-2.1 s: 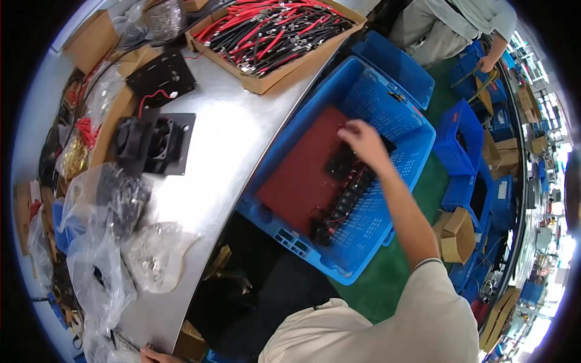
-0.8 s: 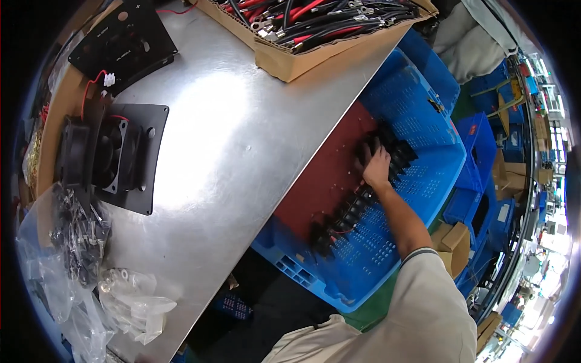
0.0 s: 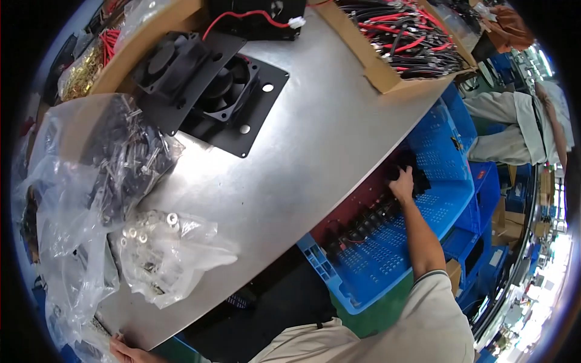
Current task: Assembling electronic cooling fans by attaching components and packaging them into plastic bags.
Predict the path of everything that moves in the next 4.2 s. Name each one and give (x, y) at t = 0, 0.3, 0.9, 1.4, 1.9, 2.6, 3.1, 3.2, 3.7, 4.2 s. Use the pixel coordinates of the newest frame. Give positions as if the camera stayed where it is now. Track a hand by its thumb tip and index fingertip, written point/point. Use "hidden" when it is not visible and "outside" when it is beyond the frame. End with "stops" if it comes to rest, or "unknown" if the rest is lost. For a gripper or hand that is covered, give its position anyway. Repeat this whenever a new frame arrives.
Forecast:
stack of black cooling fans on plates: (407, 169) (412, 169) (421, 192) (455, 245) hidden outside (357, 6) (340, 13) (327, 15) (350, 11)
black fan plate with round grille: hidden hidden (384, 157) (374, 223) (423, 195) (239, 137) (257, 115) (257, 119) (248, 135) (241, 148)
left hand: (112, 342)/(111, 334) (113, 331)/(113, 326) (117, 327)/(115, 321) (123, 329)/(125, 327) (134, 334)/(137, 334) (295, 249)/(275, 213) (351, 152)/(362, 103) (346, 147)/(350, 105) (334, 144)/(330, 102) (271, 202)/(203, 106)
right hand: (388, 180)/(397, 167) (402, 171)/(416, 163) (411, 191)/(415, 178) (460, 230)/(459, 203) unknown

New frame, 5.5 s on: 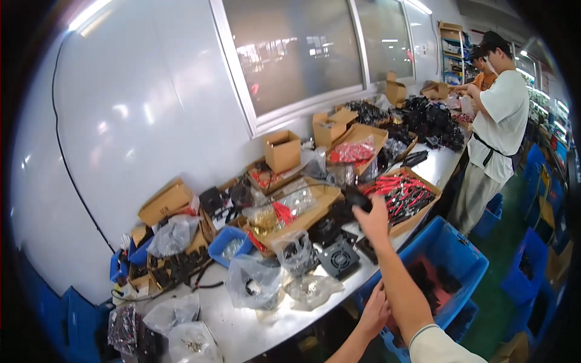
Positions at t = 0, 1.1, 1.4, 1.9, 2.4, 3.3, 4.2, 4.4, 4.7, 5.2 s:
black cooling fan on plate with red wire: (357, 199) (280, 191) (296, 263) (264, 342) (248, 339) (247, 338) (256, 330) (257, 331) (261, 335) (257, 332)
left hand: (385, 293)/(387, 278) (367, 325)/(394, 321) outside (257, 347)/(246, 326) (240, 345)/(239, 334) (242, 348)/(237, 334) (254, 339)/(250, 326) (258, 341)/(249, 327) (264, 345)/(248, 327) (249, 351)/(251, 333)
right hand: (354, 207)/(366, 197) (294, 195)/(298, 181) (313, 271)/(317, 250) (273, 349)/(271, 326) (280, 347)/(273, 332) (265, 350)/(261, 331) (270, 331)/(268, 318) (274, 330)/(271, 315) (274, 329)/(271, 311) (274, 333)/(272, 318)

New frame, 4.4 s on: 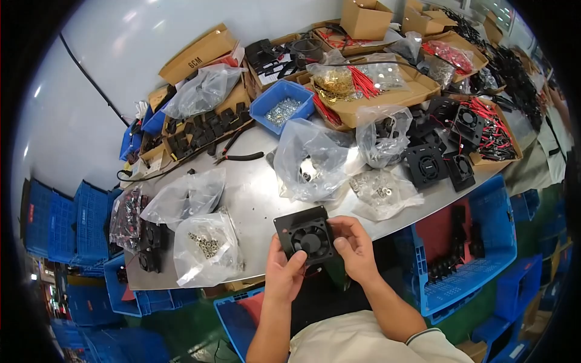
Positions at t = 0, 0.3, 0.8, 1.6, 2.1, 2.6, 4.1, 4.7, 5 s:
black cooling fan on plate with red wire: (306, 237) (308, 242) (306, 238) (406, 34) (355, 150) (280, 228) (298, 231) (330, 226) (330, 226)
black terminal post with metal bolt: hidden hidden hidden hidden hidden hidden hidden (405, 122) (426, 87)
left hand: (305, 253)/(292, 227) (309, 259)/(290, 226) (290, 268)/(294, 236) (416, 280)/(437, 283) (353, 253)/(344, 218) (276, 245)/(261, 217) (287, 227)/(275, 215) (381, 260)/(382, 225) (408, 272)/(432, 280)
right hand: (332, 241)/(330, 217) (330, 240)/(330, 210) (331, 247)/(328, 220) (468, 52)/(435, 36) (398, 161)/(376, 145) (373, 185)/(367, 171) (389, 144)/(390, 136) (415, 137)/(416, 115) (427, 99)/(429, 79)

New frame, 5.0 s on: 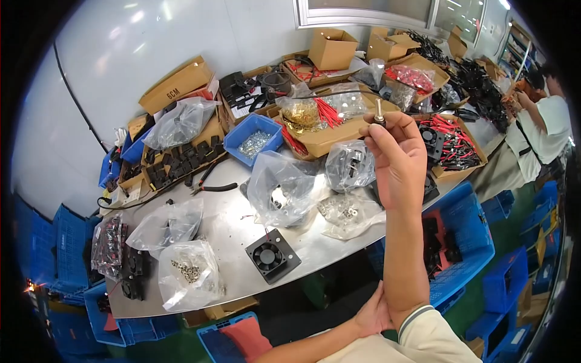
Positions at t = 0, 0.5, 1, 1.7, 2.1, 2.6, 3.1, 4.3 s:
black terminal post with metal bolt: (379, 115) (326, 204) (298, 254) (306, 247) (307, 236) (325, 239) (313, 279) (310, 248)
small black plastic ring: hidden hidden hidden hidden hidden (278, 191) (290, 249) hidden
left hand: (383, 284)/(408, 288) (334, 279)/(338, 263) (291, 261)/(289, 250) (293, 247)/(299, 235) (266, 200)/(265, 199) (274, 200)/(274, 193) (285, 255)/(284, 239) (275, 272)/(263, 240)
right hand: (379, 126)/(382, 107) (326, 215)/(327, 196) (304, 262)/(299, 248) (307, 254)/(304, 241) (309, 245)/(310, 231) (330, 245)/(330, 233) (319, 285)/(316, 270) (313, 255)/(310, 244)

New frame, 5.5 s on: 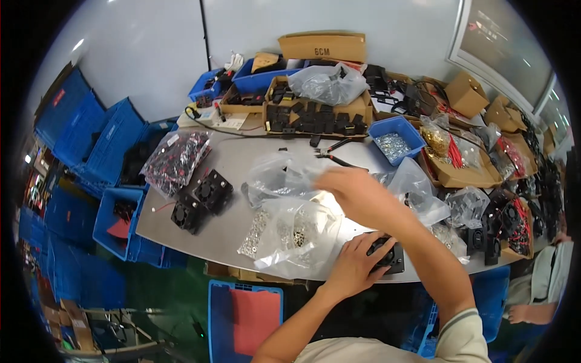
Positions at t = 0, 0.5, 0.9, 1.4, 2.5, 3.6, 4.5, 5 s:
clear plastic bag of metal nuts: (294, 236) (294, 236) (294, 236) (294, 236) (294, 236) (294, 236) (287, 247) (273, 243)
left hand: (382, 268)/(387, 243) (378, 270)/(383, 251) (379, 273)/(384, 251) (380, 274)/(385, 252) (377, 273)/(382, 254) (383, 268)/(384, 247) (254, 257)/(255, 260) (232, 246)/(241, 244)
right hand: (330, 193)/(316, 190) (273, 186)/(272, 185) (261, 192)/(255, 183) (261, 194)/(246, 180) (258, 183)/(255, 182) (292, 193)/(289, 190) (322, 239)/(320, 231) (277, 254)/(268, 238)

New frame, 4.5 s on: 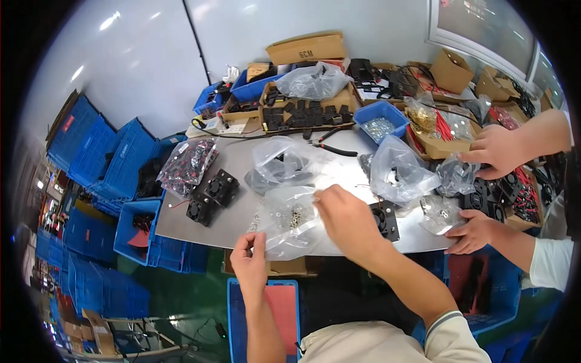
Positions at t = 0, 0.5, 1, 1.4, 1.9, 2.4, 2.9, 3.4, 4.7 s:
clear plastic bag of metal nuts: (290, 221) (283, 224) (292, 227) (289, 222) (298, 218) (290, 219) (293, 215) (298, 212) (291, 219)
handful of metal nuts: hidden hidden hidden hidden hidden hidden (306, 209) (413, 180) (494, 217)
left hand: (264, 234)/(265, 237) (245, 227)/(254, 226) (261, 216)/(262, 215) (265, 245)/(259, 237) (295, 231)/(270, 220) (276, 219)/(271, 210) (281, 205)/(279, 199) (276, 201)/(274, 196) (261, 226)/(256, 217)
right hand: (320, 211)/(318, 204) (288, 237)/(280, 223) (293, 241)/(286, 230) (271, 206)/(268, 207) (286, 216)/(283, 210) (300, 222)/(301, 221) (297, 213)/(306, 215) (403, 185)/(405, 197) (364, 248)/(367, 232)

